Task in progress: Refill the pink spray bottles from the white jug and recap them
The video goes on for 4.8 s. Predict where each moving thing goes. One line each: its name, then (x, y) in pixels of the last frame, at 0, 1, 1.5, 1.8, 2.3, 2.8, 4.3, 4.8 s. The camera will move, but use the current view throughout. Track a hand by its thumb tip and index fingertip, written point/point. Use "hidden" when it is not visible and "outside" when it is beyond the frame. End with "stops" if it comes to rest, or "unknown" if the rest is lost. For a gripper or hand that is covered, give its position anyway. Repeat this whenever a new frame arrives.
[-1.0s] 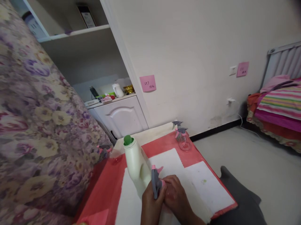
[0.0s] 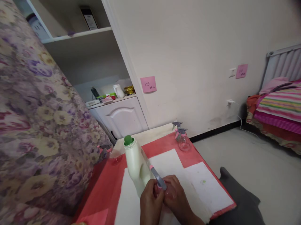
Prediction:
clear pink spray bottle: (169, 194) (166, 203) (164, 204) (164, 203) (165, 200) (164, 202) (164, 207) (164, 205)
left hand: (163, 185)/(162, 187) (164, 189)/(163, 188) (157, 183)/(159, 178) (157, 177)/(160, 179) (160, 176)/(159, 183) (162, 178)/(160, 184) stops
right hand: (164, 191)/(162, 184) (162, 188)/(160, 186) (160, 186)/(156, 183) (160, 184)/(157, 182) (160, 184)/(159, 182) (161, 184)/(161, 183) (158, 189)/(159, 183) (158, 188)/(159, 184)

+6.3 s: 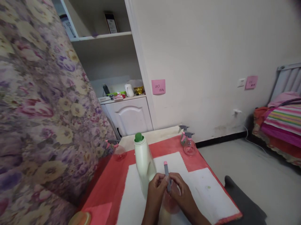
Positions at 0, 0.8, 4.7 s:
clear pink spray bottle: (171, 202) (172, 197) (112, 166)
grey and pink spray head: (167, 176) (167, 174) (106, 154)
left hand: (169, 176)/(168, 182) (165, 178)/(168, 178) (117, 169)/(106, 167)
right hand: (167, 186)/(166, 179) (171, 196)/(173, 180) unknown

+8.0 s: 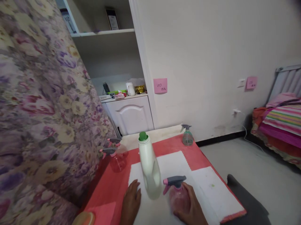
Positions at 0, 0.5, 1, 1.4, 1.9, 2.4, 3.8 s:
clear pink spray bottle: (180, 199) (180, 199) (180, 202) (183, 201) (183, 203) stops
left hand: (139, 190)/(139, 183) (138, 190)/(137, 185) (174, 210)/(170, 193) (181, 207)/(174, 188) (182, 193)/(177, 187) (179, 196)/(179, 184) (180, 192)/(177, 186)
right hand: (181, 208)/(183, 184) (181, 210)/(183, 183) (180, 202)/(183, 185) (185, 201)/(185, 188) (184, 206)/(184, 190) (181, 213)/(181, 186) (176, 214)/(179, 187)

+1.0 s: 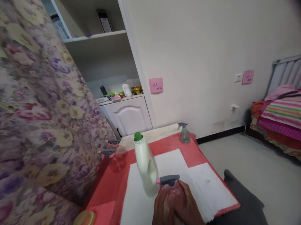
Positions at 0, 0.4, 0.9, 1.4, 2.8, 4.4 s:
left hand: (169, 207)/(165, 191) (175, 203)/(169, 186) (176, 190)/(172, 184) (172, 193)/(173, 181) (173, 189)/(172, 183) unknown
right hand: (176, 198)/(179, 182) (180, 197)/(181, 185) (179, 202)/(179, 187) (175, 209)/(175, 184) (170, 210)/(174, 185) (171, 211)/(174, 183)

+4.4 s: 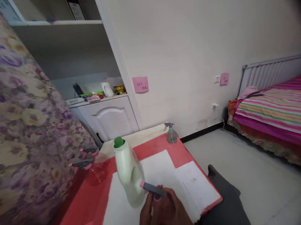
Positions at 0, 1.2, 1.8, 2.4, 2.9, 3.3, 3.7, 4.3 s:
grey and pink spray head: hidden (155, 193) (154, 193) (155, 192) (154, 192) (154, 194) (145, 192) (144, 198)
right hand: outside/(161, 192) (160, 220)/(162, 194) (159, 223)/(162, 194) (158, 221)/(162, 195) (158, 222)/(163, 194) outside/(162, 194) (159, 224)/(162, 194) (161, 222)/(163, 195)

